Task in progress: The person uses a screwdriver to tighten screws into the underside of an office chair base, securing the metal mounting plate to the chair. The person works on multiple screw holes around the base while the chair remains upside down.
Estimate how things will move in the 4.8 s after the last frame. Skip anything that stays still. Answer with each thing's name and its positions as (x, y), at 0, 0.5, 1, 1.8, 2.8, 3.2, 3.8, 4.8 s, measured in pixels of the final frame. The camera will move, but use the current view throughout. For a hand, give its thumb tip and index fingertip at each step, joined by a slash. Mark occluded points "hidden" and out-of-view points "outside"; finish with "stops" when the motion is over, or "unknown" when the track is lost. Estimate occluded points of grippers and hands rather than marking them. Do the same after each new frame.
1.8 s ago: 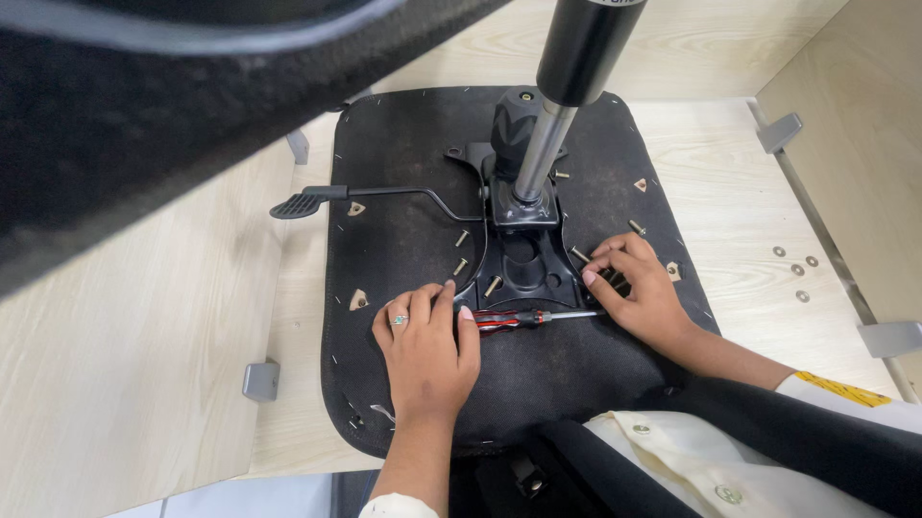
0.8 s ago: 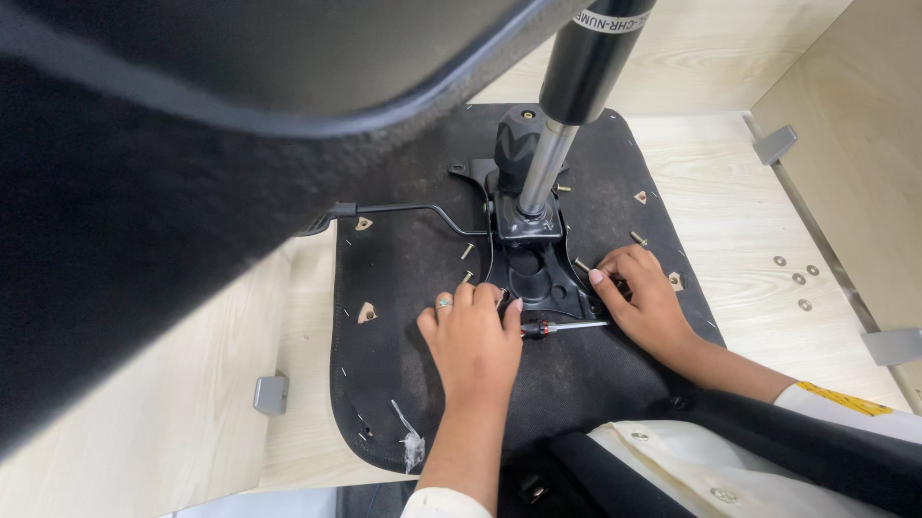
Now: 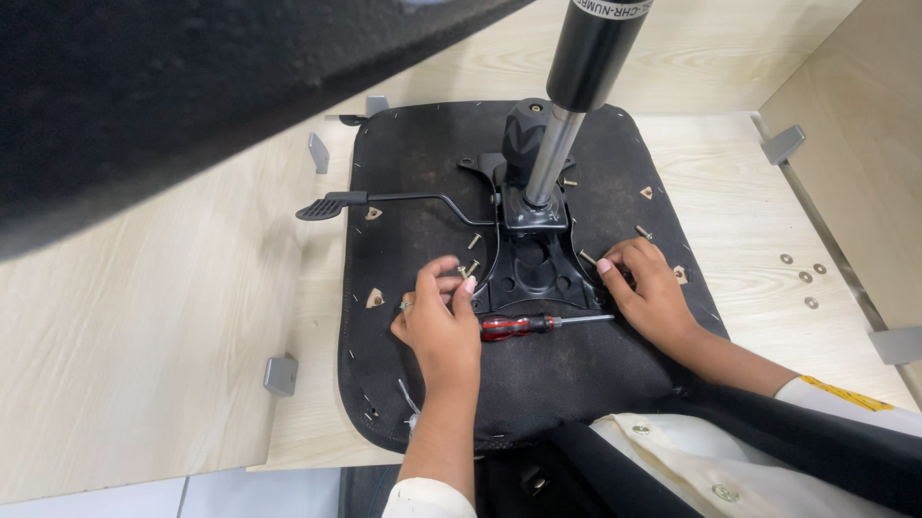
brass-colored screw: (464, 273) (475, 293) (479, 293) (479, 297) hidden hidden hidden hidden
left hand: (470, 285)/(456, 266) (476, 300)/(475, 289) (473, 300)/(476, 291) (491, 299)/(485, 273) (472, 304)/(478, 301) (488, 292)/(472, 297) (480, 304)/(467, 309) (470, 318)/(475, 307)
right hand: (602, 267)/(608, 266) (605, 266)/(607, 267) (605, 267)/(606, 269) (605, 267)/(606, 269) (603, 265)/(604, 266) (584, 297)/(592, 268) (582, 288)/(587, 263) (586, 285)/(590, 265)

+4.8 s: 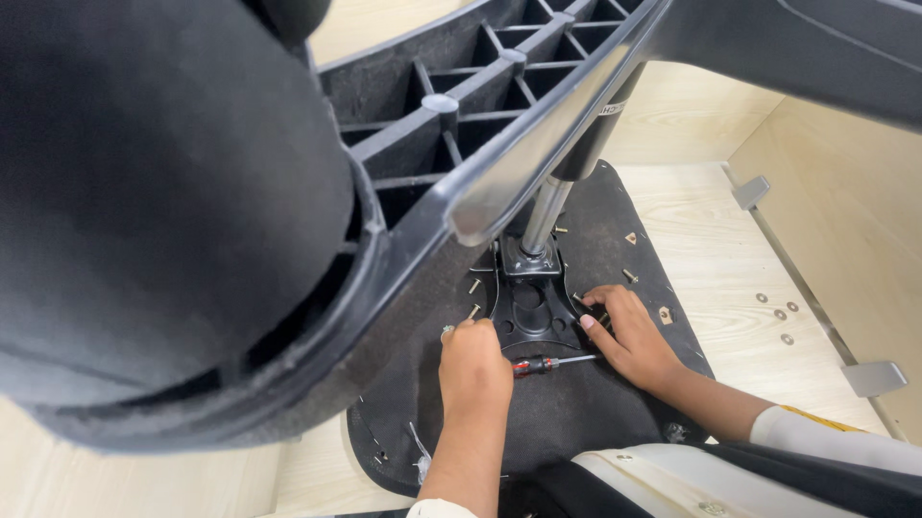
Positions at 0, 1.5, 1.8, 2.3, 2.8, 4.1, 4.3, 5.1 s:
left hand: (484, 351)/(488, 341) (491, 341)/(499, 324) (480, 337)/(485, 332) (480, 346)/(484, 331) (479, 347)/(481, 327) (485, 351)/(484, 334) (480, 341)/(479, 333) (483, 340)/(489, 317)

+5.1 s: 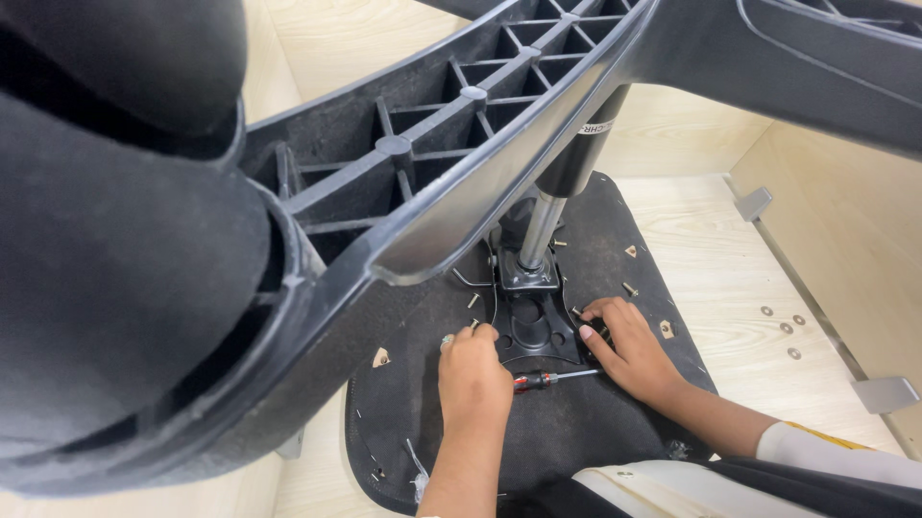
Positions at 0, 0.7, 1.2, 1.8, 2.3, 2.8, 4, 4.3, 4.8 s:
left hand: (485, 357)/(490, 334) (494, 358)/(480, 341) (484, 351)/(476, 344) (483, 355)/(475, 347) (485, 358)/(470, 359) (485, 352)/(474, 354) (477, 358)/(477, 351) (485, 366)/(490, 351) (494, 361)/(489, 352)

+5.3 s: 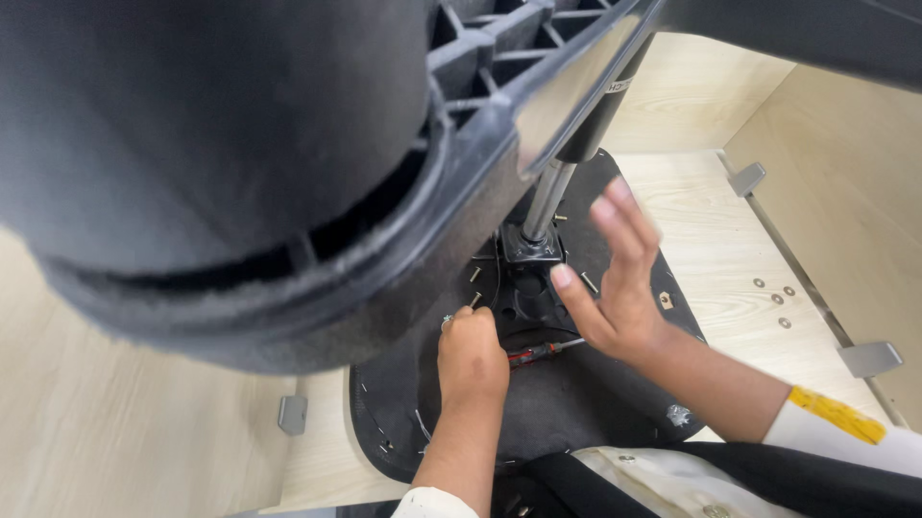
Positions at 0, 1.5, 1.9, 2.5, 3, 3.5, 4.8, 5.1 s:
right hand: (564, 270)/(604, 207) (522, 310)/(510, 287) (501, 345)/(493, 329) (488, 343)/(485, 332) (480, 348)/(491, 330) (477, 344)/(491, 332) (477, 344)/(488, 323) (480, 343)/(487, 331)

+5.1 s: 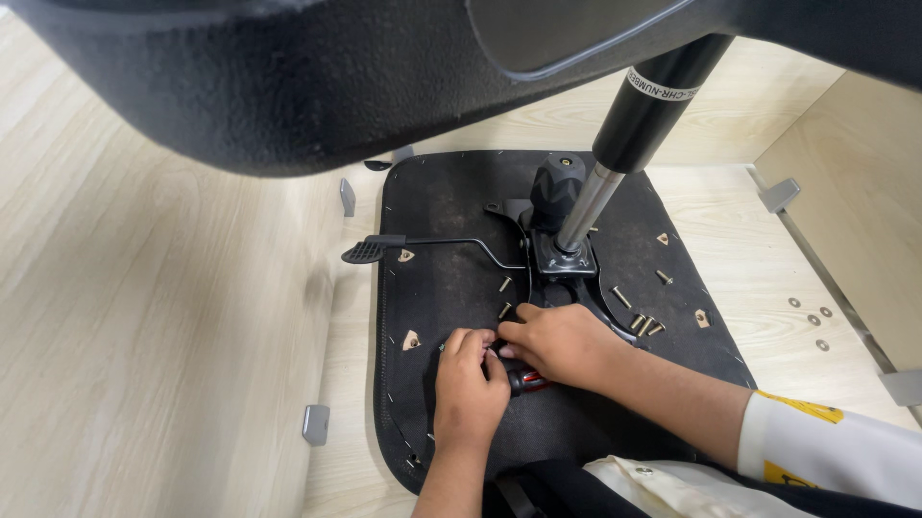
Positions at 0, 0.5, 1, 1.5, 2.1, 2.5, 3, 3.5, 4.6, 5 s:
right hand: (506, 352)/(513, 339) (502, 351)/(516, 337) (502, 351)/(515, 333) (502, 353)/(514, 332) (513, 355)/(513, 338) (503, 353)/(515, 331) (502, 351)/(512, 333) (501, 350)/(513, 339) (513, 347)/(506, 334) (517, 349)/(487, 330)

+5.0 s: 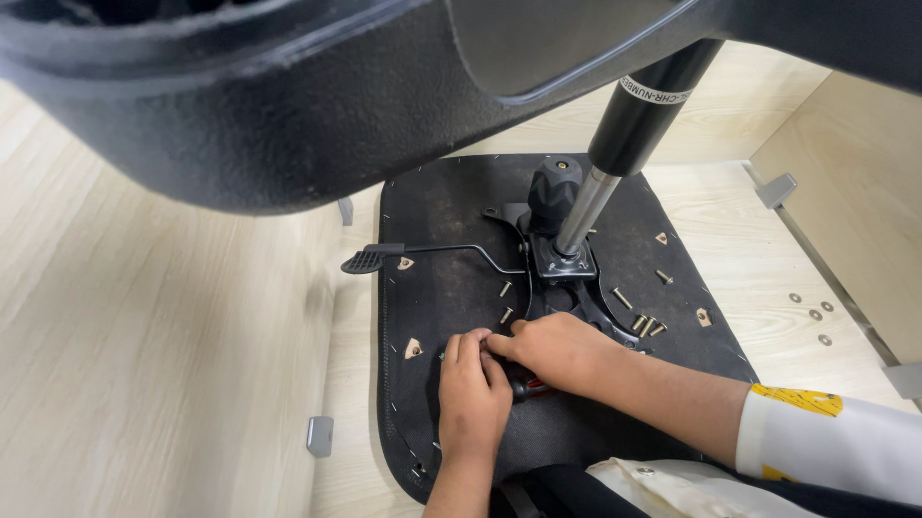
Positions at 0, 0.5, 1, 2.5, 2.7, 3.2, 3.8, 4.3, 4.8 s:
right hand: (519, 356)/(488, 337) (514, 358)/(492, 333) (506, 360)/(508, 340) (525, 358)/(498, 346) (523, 358)/(498, 349) (504, 356)/(519, 352) (513, 363)/(521, 347) (516, 361)/(523, 355) (514, 364)/(522, 346)

